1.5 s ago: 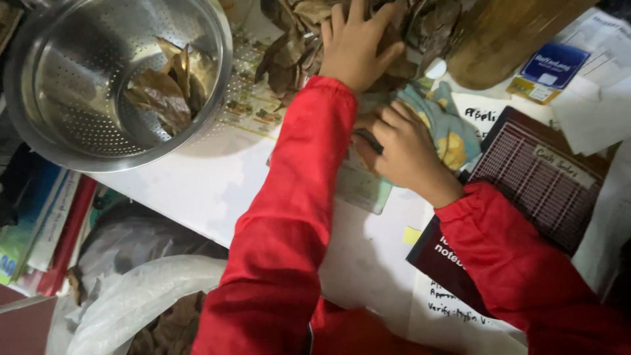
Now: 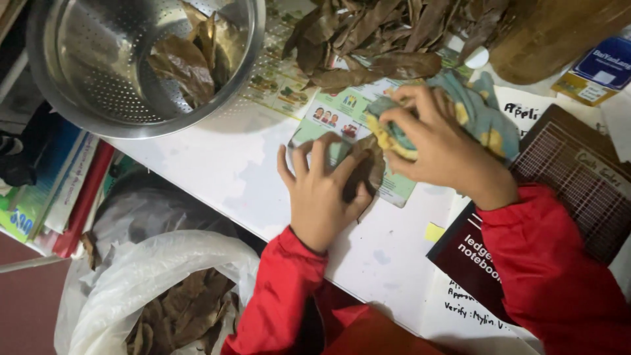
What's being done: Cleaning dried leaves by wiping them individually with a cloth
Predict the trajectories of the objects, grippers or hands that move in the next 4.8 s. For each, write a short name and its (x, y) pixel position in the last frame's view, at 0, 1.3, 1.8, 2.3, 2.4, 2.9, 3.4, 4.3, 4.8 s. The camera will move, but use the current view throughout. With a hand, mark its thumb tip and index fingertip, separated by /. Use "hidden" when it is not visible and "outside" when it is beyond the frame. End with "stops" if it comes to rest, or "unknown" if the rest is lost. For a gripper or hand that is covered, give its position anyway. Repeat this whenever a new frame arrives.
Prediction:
blue-green cloth with yellow pattern: (458, 113) (440, 136) (430, 150) (437, 148) (434, 145) (436, 151) (441, 141) (460, 133) (454, 133)
broad dried brown leaf: (367, 166) (361, 185) (362, 173) (363, 172) (364, 169) (364, 167) (362, 178) (366, 161) (361, 159)
left hand: (362, 190)/(359, 160) (368, 223)/(369, 142) (365, 224)/(367, 145) (367, 225)/(369, 143) (366, 233)/(369, 141) (370, 225)/(368, 141) (369, 230)/(369, 140) (367, 217)/(378, 187) (379, 221)/(373, 190)
right hand: (393, 151)/(387, 120) (368, 164)/(353, 158) (370, 205)/(354, 203) (377, 206)/(383, 212) (378, 195)/(370, 201) (362, 213)/(365, 210) (380, 171)/(359, 164) (387, 158)/(376, 154) (380, 166)/(360, 165)

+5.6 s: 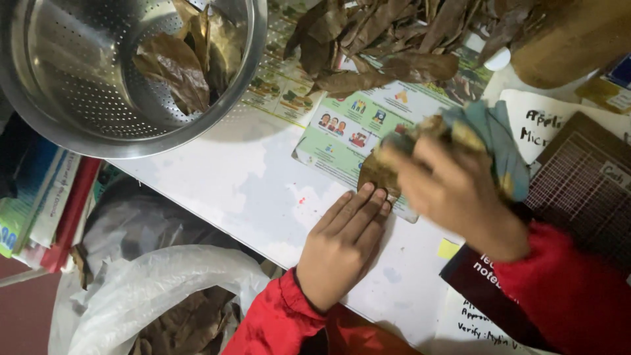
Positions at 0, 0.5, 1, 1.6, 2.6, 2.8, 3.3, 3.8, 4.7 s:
blue-green cloth with yellow pattern: (473, 140) (478, 138) (516, 134) (527, 138) (490, 143) (480, 149) (483, 151) (484, 151) (484, 146)
broad dried brown leaf: (380, 174) (376, 170) (373, 193) (403, 187) (398, 197) (404, 175) (395, 180) (395, 165) (390, 168)
left hand: (386, 224)/(388, 205) (386, 222)/(389, 206) (385, 229)/(383, 213) (373, 198)/(383, 192) (400, 222)/(394, 167) (405, 233)/(393, 163) (397, 222)/(391, 171) (403, 238)/(392, 157) (386, 222)/(387, 168)
right hand: (399, 151)/(384, 146) (404, 171)/(377, 173) (432, 127)/(418, 116) (448, 122)/(430, 108) (416, 165)/(408, 163) (393, 211)/(385, 212) (392, 193)/(383, 190) (388, 194)/(390, 196) (394, 178)/(387, 176)

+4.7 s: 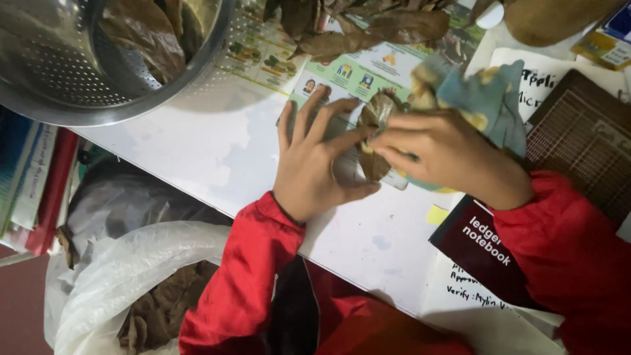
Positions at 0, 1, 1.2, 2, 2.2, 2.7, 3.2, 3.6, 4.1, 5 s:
blue-green cloth with yellow pattern: (473, 104) (472, 104) (488, 93) (472, 98) (486, 94) (472, 93) (450, 106) (468, 100) (460, 105) (457, 85)
broad dried brown leaf: (378, 133) (377, 138) (378, 144) (372, 133) (379, 140) (379, 150) (377, 140) (385, 145) (375, 155) (383, 142)
left hand: (375, 190)/(374, 133) (384, 191)/(375, 138) (385, 186)/(377, 127) (388, 189)/(387, 163) (385, 189)/(381, 172) (376, 189)/(376, 177) (374, 190)/(370, 185) (376, 189)/(373, 184) (377, 188)/(373, 184) (381, 186)/(372, 181)
right hand: (381, 144)/(374, 142) (388, 161)/(388, 171) (396, 127)/(401, 133) (372, 136)/(379, 138) (387, 103)/(390, 105) (379, 121)/(387, 124) (374, 172)/(365, 165) (406, 103)/(396, 104) (381, 131)/(374, 131) (401, 93)/(407, 99)

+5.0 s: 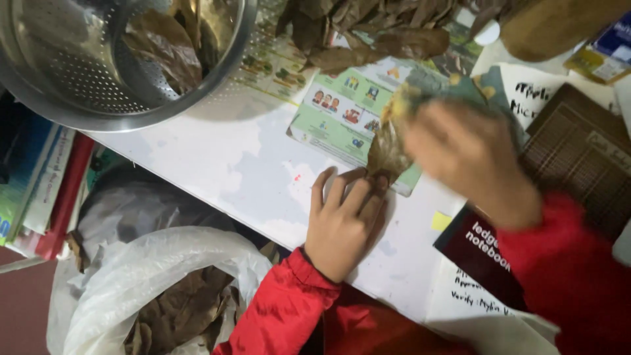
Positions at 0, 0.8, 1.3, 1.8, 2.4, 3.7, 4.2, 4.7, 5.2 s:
blue-green cloth with yellow pattern: (458, 99) (481, 107) (482, 109) (500, 108) (505, 106) (481, 104) (480, 101) (484, 93) (474, 91)
broad dried brown leaf: (388, 152) (395, 161) (379, 162) (141, 47) (148, 24) stops
narrow dried brown leaf: hidden hidden hidden hidden hidden (376, 145) (381, 137) stops
left hand: (388, 192)/(379, 188) (369, 176)/(372, 174) (359, 167)/(357, 170) (101, 34)/(113, 58) (381, 69)/(374, 51) (365, 184)/(366, 168) (378, 192)/(374, 168) (376, 180)/(371, 160) (373, 181)/(370, 163)
right hand: (407, 106)/(412, 111) (473, 79)/(475, 83) (400, 149)/(401, 144) (423, 114)/(429, 117) (425, 117)/(429, 115) (386, 131)/(381, 121) (382, 142)/(374, 143) (388, 108)/(396, 115) (388, 114)/(386, 114)

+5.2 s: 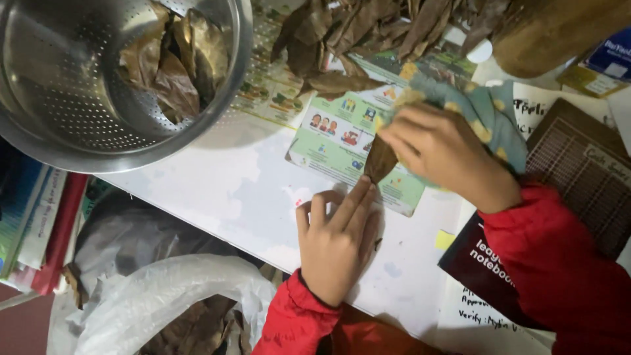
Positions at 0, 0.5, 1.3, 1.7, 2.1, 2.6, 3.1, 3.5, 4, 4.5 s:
blue-green cloth with yellow pattern: (473, 113) (475, 118) (500, 113) (483, 111) (464, 127) (451, 127) (455, 122) (463, 153) (487, 119) (468, 133)
narrow dried brown leaf: (382, 157) (385, 153) (393, 150) (373, 133) (371, 134) (370, 137) (370, 134) (378, 133) (392, 150) (368, 146)
left hand: (376, 206)/(373, 188) (375, 204)/(371, 189) (381, 219)/(375, 207) (369, 167)/(373, 143) (362, 146)/(361, 121) (354, 136)/(371, 119) (349, 141)/(369, 128) (388, 164)/(369, 152) (367, 183)/(370, 180) (370, 213)/(358, 190)
right hand: (388, 137)/(386, 137) (405, 125)/(394, 124) (425, 86)/(428, 93) (410, 153)/(404, 142) (388, 184)/(373, 180) (391, 193)/(365, 195) (410, 187)/(391, 194) (432, 128)/(417, 116) (520, 62)/(514, 43) (367, 181)/(356, 177)

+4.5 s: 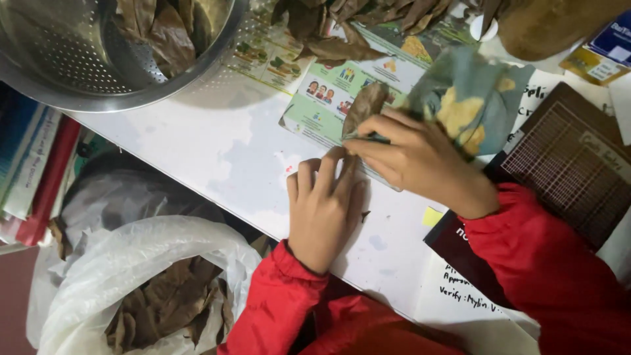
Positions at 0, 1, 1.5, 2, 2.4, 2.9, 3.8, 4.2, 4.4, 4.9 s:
blue-green cloth with yellow pattern: (465, 101) (462, 94) (441, 92) (452, 93) (457, 93) (457, 82) (482, 70) (469, 87) (510, 49) (481, 101)
narrow dried brown leaf: (364, 110) (365, 101) (359, 99) (352, 122) (352, 112) (350, 112) (390, 124) (382, 130) (392, 121) (373, 123)
left hand: (361, 179)/(351, 155) (355, 179)/(348, 150) (355, 178)/(349, 153) (348, 181)/(342, 158) (345, 174)/(344, 155) (345, 175)/(344, 153) (363, 188)/(354, 182) (363, 190)/(351, 182) (360, 182)/(352, 178) (360, 180)/(353, 175)
right hand: (360, 147)/(350, 142) (400, 142)/(334, 135) (353, 150)/(338, 136) (369, 102)/(358, 92) (358, 119)/(356, 118) (358, 105)/(343, 101) (407, 78)/(413, 80) (407, 106)/(402, 114) (445, 59)/(448, 68) (387, 113)/(385, 116)

